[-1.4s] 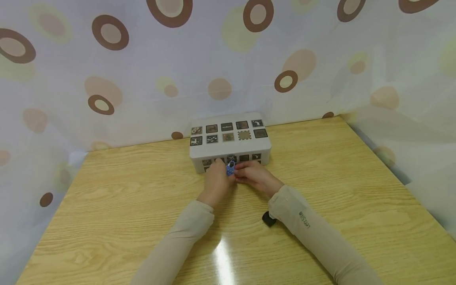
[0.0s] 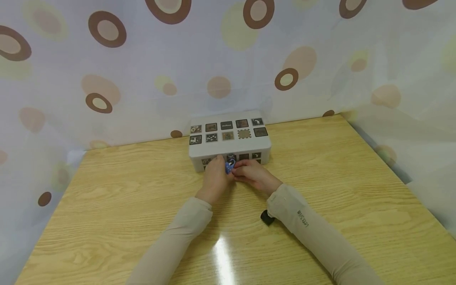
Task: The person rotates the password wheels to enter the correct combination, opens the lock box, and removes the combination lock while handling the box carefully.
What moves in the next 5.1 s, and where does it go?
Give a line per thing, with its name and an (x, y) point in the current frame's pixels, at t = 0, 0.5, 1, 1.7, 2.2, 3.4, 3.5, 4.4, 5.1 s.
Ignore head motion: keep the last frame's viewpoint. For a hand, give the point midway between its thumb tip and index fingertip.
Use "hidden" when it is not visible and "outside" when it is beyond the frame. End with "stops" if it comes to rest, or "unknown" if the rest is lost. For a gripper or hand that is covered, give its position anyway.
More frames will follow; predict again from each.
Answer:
small blue combination padlock: (229, 166) (230, 166) (232, 166) (233, 168) (233, 168) (210, 182) (209, 182) (183, 181) (176, 182)
left hand: (234, 168) (235, 167) (236, 167) (235, 168) (234, 168) (212, 176) (210, 177) (187, 178) (181, 178)
right hand: (238, 169) (238, 169) (239, 170) (241, 170) (240, 171) (220, 178) (219, 179) (194, 179) (186, 181)

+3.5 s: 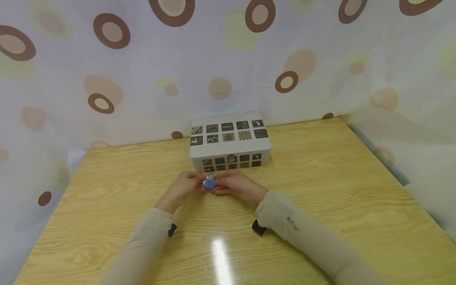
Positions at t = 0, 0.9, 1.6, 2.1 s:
small blue combination padlock: (209, 183) (184, 182) (177, 182) (177, 183)
left hand: (211, 177) (187, 179) (182, 179) (181, 179)
right hand: (219, 179) (195, 179) (187, 182) (189, 183)

